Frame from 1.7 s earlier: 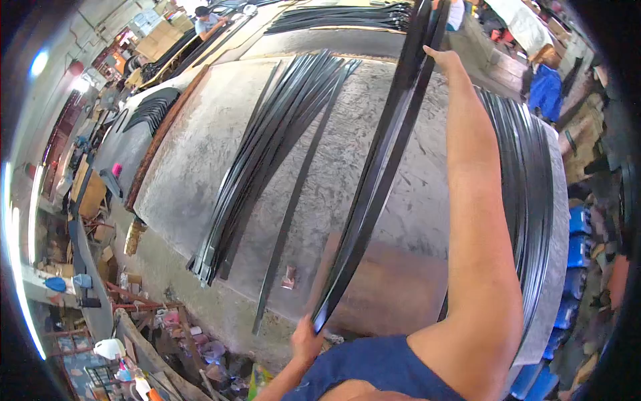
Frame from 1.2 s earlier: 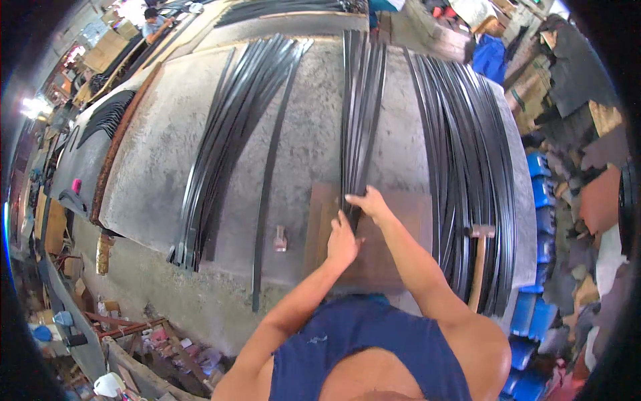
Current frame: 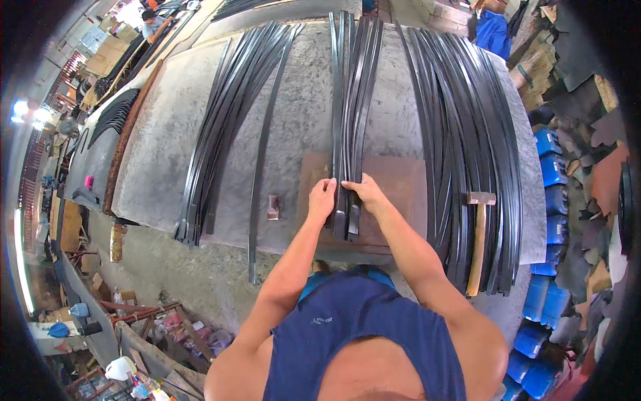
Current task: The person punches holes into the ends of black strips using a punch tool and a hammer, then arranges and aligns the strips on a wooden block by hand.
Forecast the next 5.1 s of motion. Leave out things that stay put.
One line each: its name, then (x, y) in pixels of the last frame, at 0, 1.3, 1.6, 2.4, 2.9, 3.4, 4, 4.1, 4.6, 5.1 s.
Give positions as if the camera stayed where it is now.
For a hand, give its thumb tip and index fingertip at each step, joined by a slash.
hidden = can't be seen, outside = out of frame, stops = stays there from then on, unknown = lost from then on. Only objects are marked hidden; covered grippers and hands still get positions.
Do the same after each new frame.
bundle of black strips: (352, 120) (347, 128) (348, 134) (355, 138) (361, 138) (364, 137) (360, 134) (360, 134) (356, 136) (355, 137)
left hand: (332, 183)/(328, 182) (347, 220)/(345, 193) (343, 239)/(340, 199) (366, 250)/(365, 210) (377, 246)/(374, 210) (390, 245)/(389, 210) (371, 242)/(360, 211) (337, 237)/(323, 208) (316, 236)/(314, 214) (320, 234)/(322, 216)
right hand: (343, 184)/(346, 177) (363, 180)/(378, 171) (367, 187)/(380, 179) (378, 190)/(393, 180) (392, 191)/(400, 183) (402, 189)/(411, 181) (407, 190)/(415, 185) (410, 193)/(420, 186) (346, 252)/(348, 234) (327, 252)/(333, 229)

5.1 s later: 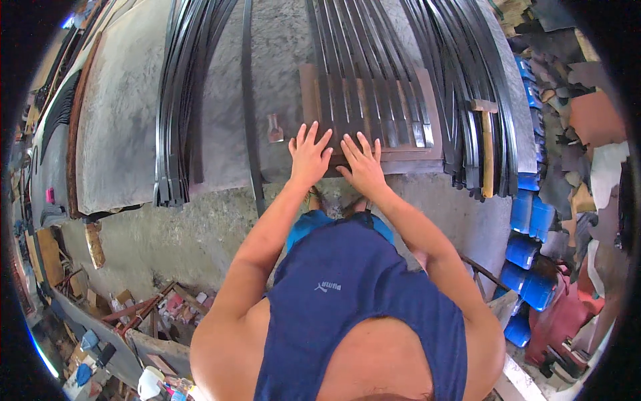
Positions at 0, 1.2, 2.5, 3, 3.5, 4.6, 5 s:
wooden-handled hammer: (487, 143) (484, 143) (421, 223) (522, 219) (382, 232) (389, 226) (526, 188)
metal punch tool: (274, 128) (259, 137) (333, 128) (335, 135) (343, 138) (357, 140) (364, 127)
left hand: (329, 151)/(330, 131) (266, 137)/(260, 130) (336, 132)/(341, 125) (340, 144)/(342, 129) (348, 146)/(353, 134) (359, 148)/(363, 137) (367, 134)/(369, 126)
right hand: (341, 169)/(345, 143) (485, 146)/(498, 144) (410, 247)/(414, 239) (473, 199)/(480, 187) (387, 256)/(395, 248) (394, 247)/(402, 242) (488, 221)/(492, 207)

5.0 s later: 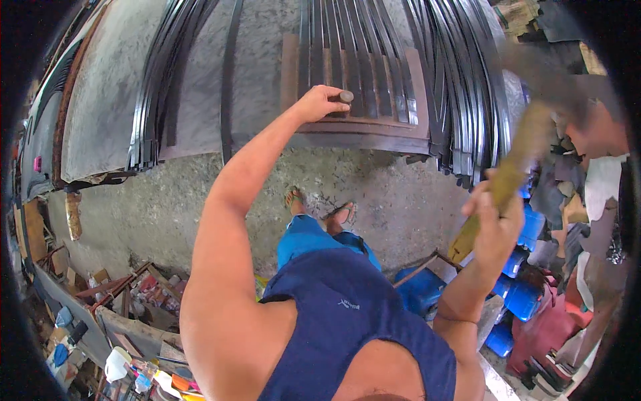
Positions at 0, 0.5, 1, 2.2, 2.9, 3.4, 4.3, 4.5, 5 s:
wooden-handled hammer: (521, 155) (379, 205) (556, 168) (519, 140) (498, 153) (454, 130) (436, 216) (436, 222) (454, 202)
metal punch tool: (344, 98) (348, 108) (360, 96) (366, 105) (379, 97) (385, 107) (395, 94) (395, 101) (395, 102)
left hand: (347, 108)/(350, 101) (354, 117)/(357, 108) (361, 107)/(364, 100) (373, 115)/(376, 105) (384, 108)/(385, 100) (385, 115)/(389, 105) (397, 104)/(396, 100) (396, 110)/(396, 106) (398, 111)/(400, 105)
right hand: (476, 192)/(481, 178) (382, 224)/(390, 221) (520, 187)/(521, 172) (470, 158)/(467, 153) (490, 189)/(490, 179) (443, 160)/(446, 158) (434, 232)/(437, 237) (434, 236)/(435, 241) (452, 219)/(452, 222)

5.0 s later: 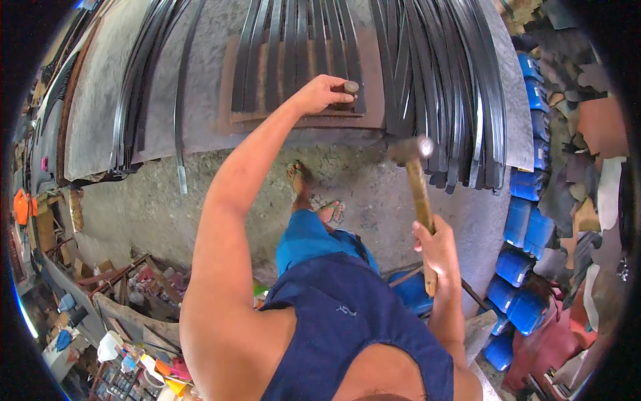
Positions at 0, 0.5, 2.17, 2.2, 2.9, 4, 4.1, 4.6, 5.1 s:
wooden-handled hammer: (422, 203) (495, 120) (419, 213) (419, 212) (438, 160) (406, 216) (413, 191) (437, 95) (434, 89)
metal punch tool: (349, 89) (350, 100) (359, 92) (359, 93) (362, 92) (325, 185) (306, 185) (199, 94) hidden
left hand: (351, 99)/(357, 92) (350, 110)/(357, 97) (362, 102)/(368, 95) (362, 101)/(368, 95) (363, 102)/(370, 95) (326, 192)/(331, 183) (308, 192)/(308, 185) (213, 90)/(199, 98) (246, 86)/(231, 84)
right hand: (417, 224)/(419, 227) (431, 145)/(434, 142) (413, 232)/(418, 239) (414, 231)/(418, 238) (429, 191)/(431, 184) (401, 230)/(406, 236) (408, 210)/(412, 215) (434, 110)/(450, 108) (392, 69)/(400, 60)

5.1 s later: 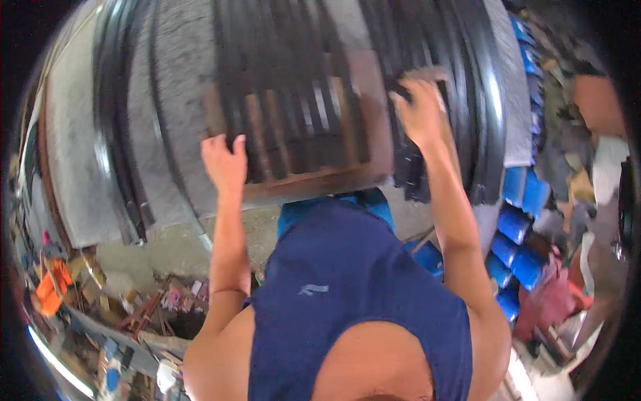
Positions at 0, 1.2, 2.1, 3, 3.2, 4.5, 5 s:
bundle of black strips: (280, 60) (280, 8) (274, 16) (324, 107) (353, 206) (496, 58) hidden
left hand: (240, 138)/(222, 136) (269, 111)/(237, 118) (285, 106)/(272, 105) (400, 238)/(395, 205) (359, 194)/(389, 200) (347, 188)/(350, 187) (269, 256)/(267, 246)
right hand: (395, 97)/(402, 83) (279, 67)/(289, 57) (295, 71)/(291, 74) (362, 194)/(371, 174) (383, 280)/(389, 259) (479, 125)/(493, 114) (501, 183)/(499, 176)

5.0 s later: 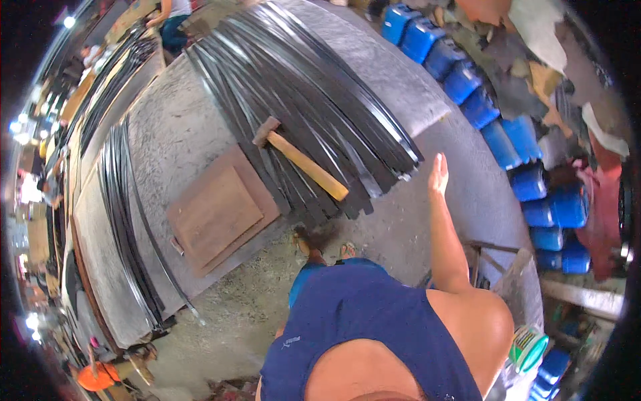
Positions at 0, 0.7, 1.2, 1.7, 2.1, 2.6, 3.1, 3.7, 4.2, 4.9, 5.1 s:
single black strip: (143, 221) (143, 221) (143, 221) (161, 241) (146, 221) (142, 210) stops
left hand: (283, 338)/(280, 329) (229, 331)/(231, 331) (180, 319)/(175, 322) (176, 285)/(172, 286) (164, 291)/(154, 294) (165, 288)/(156, 295) (162, 285)/(157, 288) (166, 273)/(159, 282) (168, 272)/(162, 276) (172, 278)/(172, 279) (171, 281)/(175, 281)
right hand: (434, 155)/(435, 152) (422, 159)/(418, 159) (294, 259)/(301, 254) (201, 294)/(207, 290) (172, 271)/(173, 269) (164, 269)/(165, 265) (170, 260)/(170, 258) (161, 264)/(163, 271) (165, 262)/(167, 267) (169, 263)/(171, 264) (167, 267)/(169, 270)

